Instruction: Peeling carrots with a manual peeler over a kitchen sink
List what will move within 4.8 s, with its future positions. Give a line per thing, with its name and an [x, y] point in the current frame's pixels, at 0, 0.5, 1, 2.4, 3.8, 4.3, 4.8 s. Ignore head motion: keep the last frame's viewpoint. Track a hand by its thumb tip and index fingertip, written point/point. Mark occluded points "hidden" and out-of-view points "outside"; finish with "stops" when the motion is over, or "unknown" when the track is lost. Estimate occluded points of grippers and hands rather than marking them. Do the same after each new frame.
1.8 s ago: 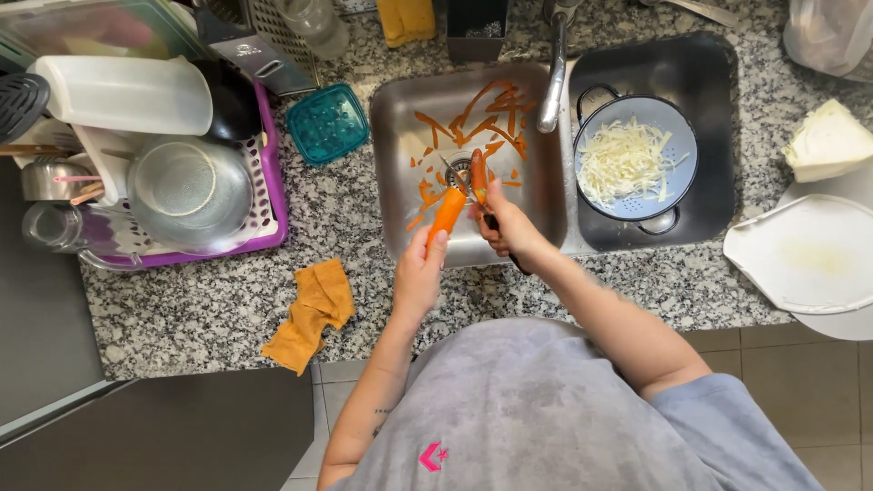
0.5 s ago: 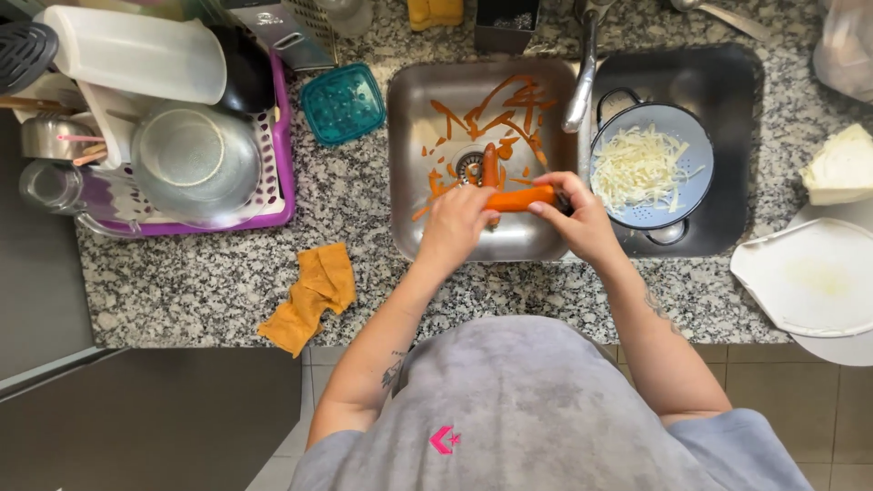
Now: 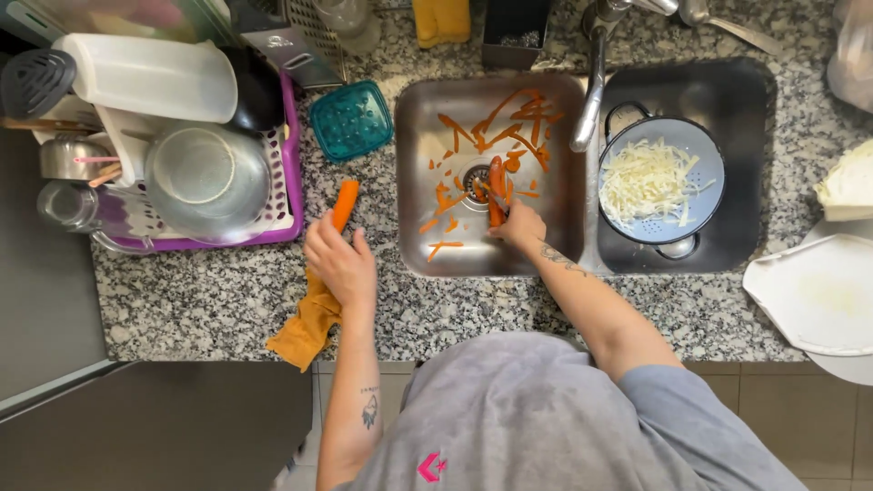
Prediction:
large carrot: [496, 191] [501, 204] [476, 220] [461, 241] [458, 238] [459, 237] [453, 225]
black-handled metal peeler: [503, 206] [523, 237] [550, 239] [539, 192] [556, 172] [542, 202] [499, 276]
left hand: [358, 231]/[329, 212] [493, 218]/[496, 214] [490, 279]/[473, 226] [462, 304]/[455, 257] [466, 281]/[453, 259] [464, 276]/[449, 253] [470, 281]/[435, 243]
right hand: [490, 233]/[510, 213] [496, 249]/[514, 239] [539, 257]/[549, 227] [540, 202]/[540, 194] [558, 191]/[559, 179] [547, 216]/[541, 212] [503, 289]/[498, 271]

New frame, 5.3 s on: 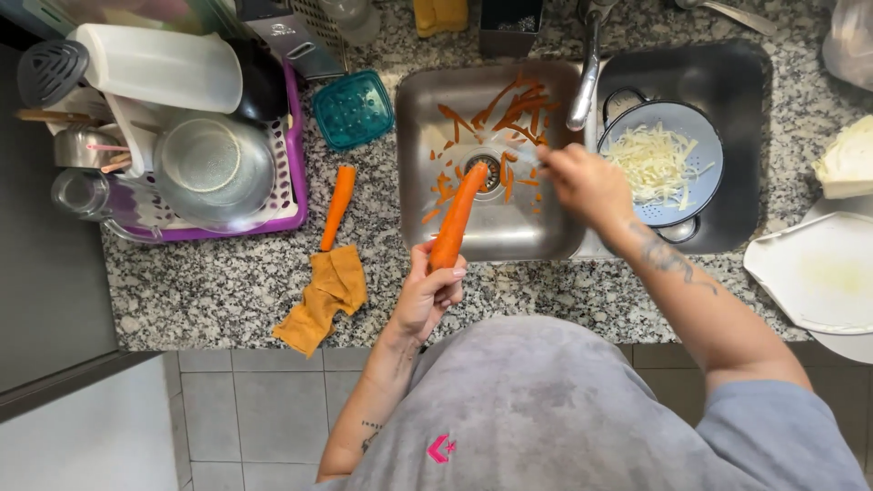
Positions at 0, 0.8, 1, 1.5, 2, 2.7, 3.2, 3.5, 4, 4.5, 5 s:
large carrot: [456, 220] [461, 216] [462, 209] [477, 225] [453, 200] [450, 201] [447, 208] [467, 213] [458, 214] [467, 199] [450, 214]
black-handled metal peeler: [542, 160] [546, 150] [540, 157] [539, 176] [495, 238] [500, 226] [550, 141] [527, 200] [554, 155] [499, 242] [525, 168]
left hand: [464, 273]/[439, 247] [459, 267]/[443, 245] [453, 247]/[451, 233] [464, 275]/[458, 252] [476, 255]/[450, 228] [462, 248]/[446, 232] [454, 255]/[454, 252] [467, 253]/[466, 237] [466, 262]/[458, 243] [472, 254]/[455, 245] [458, 257]/[443, 244]
right hand: [543, 170]/[546, 161] [550, 166]/[551, 151] [547, 181]/[539, 158] [548, 182]/[538, 170] [511, 255]/[500, 238] [517, 241]/[502, 228] [557, 158]/[552, 137] [536, 217]/[525, 198] [558, 172]/[553, 151] [513, 255]/[506, 238] [537, 187]/[524, 161]

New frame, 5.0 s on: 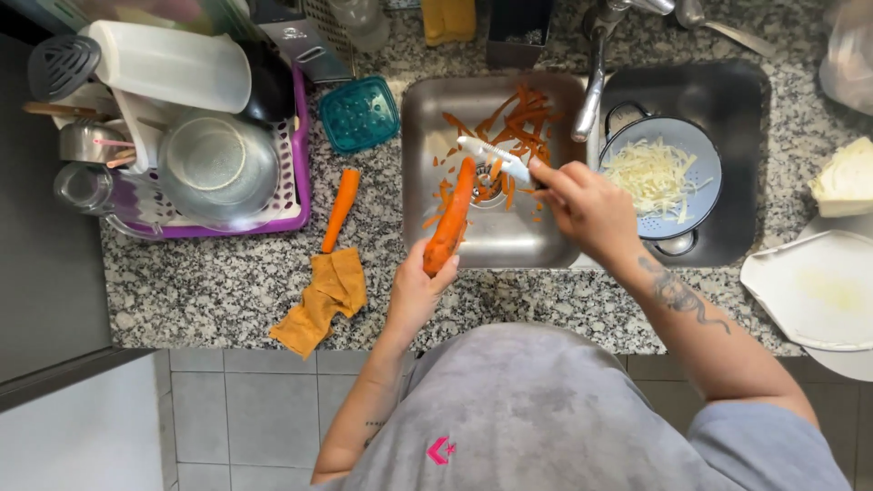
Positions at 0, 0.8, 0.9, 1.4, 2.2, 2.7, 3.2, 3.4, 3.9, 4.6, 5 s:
large carrot: [453, 218] [458, 215] [462, 214] [462, 216] [464, 215] [464, 206] [454, 214] [472, 215] [464, 221] [459, 207] [474, 205]
black-handled metal peeler: [529, 175] [498, 239] [498, 242] [518, 209] [504, 224] [495, 241] [533, 190] [524, 205] [576, 164] [528, 197] [504, 240]
left hand: [460, 261]/[445, 248] [471, 262]/[448, 249] [469, 262]/[449, 251] [463, 245]/[460, 241] [465, 260]/[452, 242] [467, 257]/[449, 236] [460, 253]/[450, 234] [470, 255]/[458, 232] [461, 265]/[451, 243] [459, 246]/[453, 224] [473, 252]/[468, 242]
right hand: [541, 194]/[529, 168] [512, 258]/[498, 244] [513, 258]/[499, 245] [530, 230]/[516, 205] [526, 241]/[507, 229] [512, 251]/[495, 231] [538, 206]/[534, 178] [536, 219]/[529, 193] [579, 179]/[574, 158] [540, 218]/[531, 189] [520, 251]/[507, 231]

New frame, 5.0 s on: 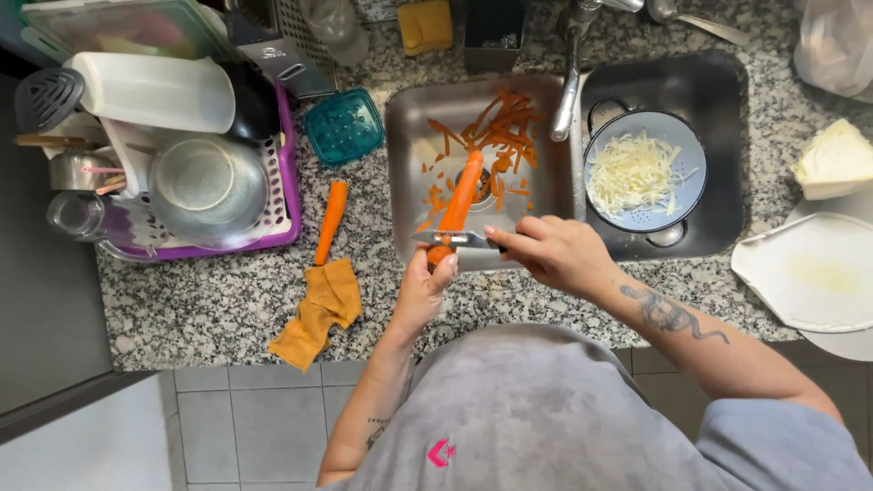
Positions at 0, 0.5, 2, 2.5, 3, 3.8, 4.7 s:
large carrot: [458, 209] [456, 218] [437, 226] [437, 226] [447, 229] [443, 227] [434, 231]
black-handled metal peeler: [490, 241] [507, 205] [528, 183] [521, 195] [528, 183] [523, 190] [545, 179]
left hand: [459, 256]/[455, 246] [461, 269]/[458, 244] [440, 251]/[431, 239] [432, 251]/[429, 239] [432, 249]/[446, 238] [439, 249]/[440, 243] [433, 249]/[430, 250]
right hand: [506, 252]/[492, 232] [519, 223]/[506, 198] [534, 199]/[523, 177] [530, 213]/[520, 193] [536, 200]/[526, 177] [538, 211]/[519, 185] [548, 191]/[540, 173]

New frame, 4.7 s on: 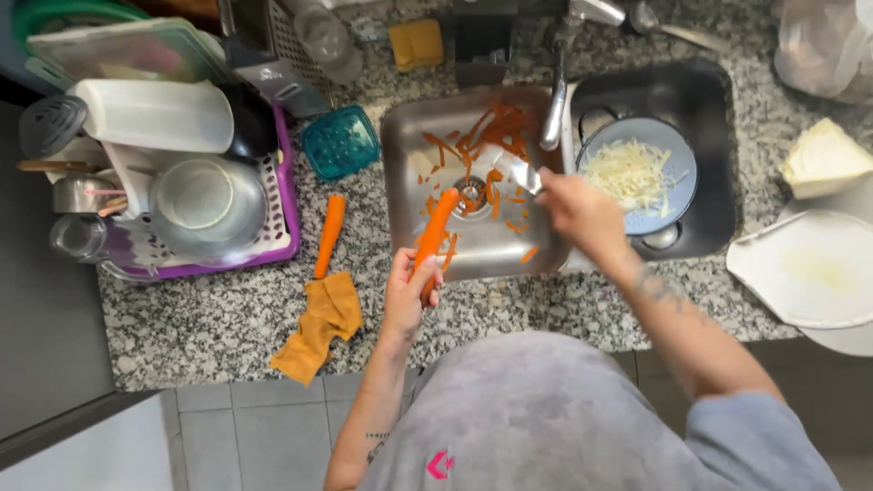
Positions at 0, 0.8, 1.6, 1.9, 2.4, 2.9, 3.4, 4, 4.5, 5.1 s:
large carrot: [432, 239] [436, 235] [441, 238] [452, 242] [466, 248] [443, 244] [444, 236] [476, 241] [449, 241] [443, 244]
black-handled metal peeler: [540, 185] [496, 228] [538, 182] [518, 204] [509, 226] [519, 217] [506, 226] [533, 189] [526, 184] [485, 236]
left hand: [432, 256]/[430, 257] [438, 253]/[436, 248] [438, 261]/[440, 255] [441, 255]/[455, 255] [459, 261]/[464, 256] [445, 254]/[448, 249] [443, 243]/[459, 223] [484, 266]/[485, 250] [468, 260]/[460, 252] [457, 258]/[450, 254]
right hand: [543, 197]/[536, 180] [510, 243]/[493, 221] [537, 192]/[532, 172] [513, 215]/[513, 208] [489, 216]/[499, 246] [509, 232]/[519, 211] [498, 233]/[493, 250] [499, 228]/[525, 205] [535, 203]/[525, 186] [498, 247]/[490, 234]

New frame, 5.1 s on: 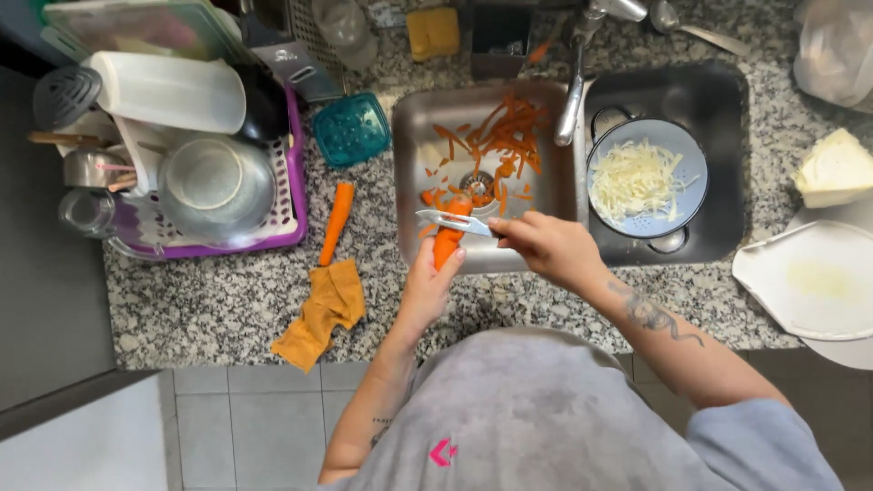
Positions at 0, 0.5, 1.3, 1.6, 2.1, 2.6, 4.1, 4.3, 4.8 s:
black-handled metal peeler: [491, 230] [539, 170] [551, 173] [504, 229] [520, 205] [528, 193] [510, 219] [503, 225] [527, 191]
left hand: [463, 251]/[455, 247] [461, 252]/[448, 241] [472, 258]/[453, 240] [465, 241]/[459, 232] [463, 250]/[455, 238] [463, 250]/[452, 237] [456, 239]/[452, 240] [460, 241]/[451, 238] [449, 244]/[439, 236]
right hand: [504, 242]/[496, 229] [548, 186]/[541, 172] [557, 185]/[553, 174] [515, 245]/[504, 230] [533, 217]/[518, 205] [533, 210]/[530, 195] [520, 235]/[512, 216] [513, 239]/[509, 220] [540, 208]/[528, 192]

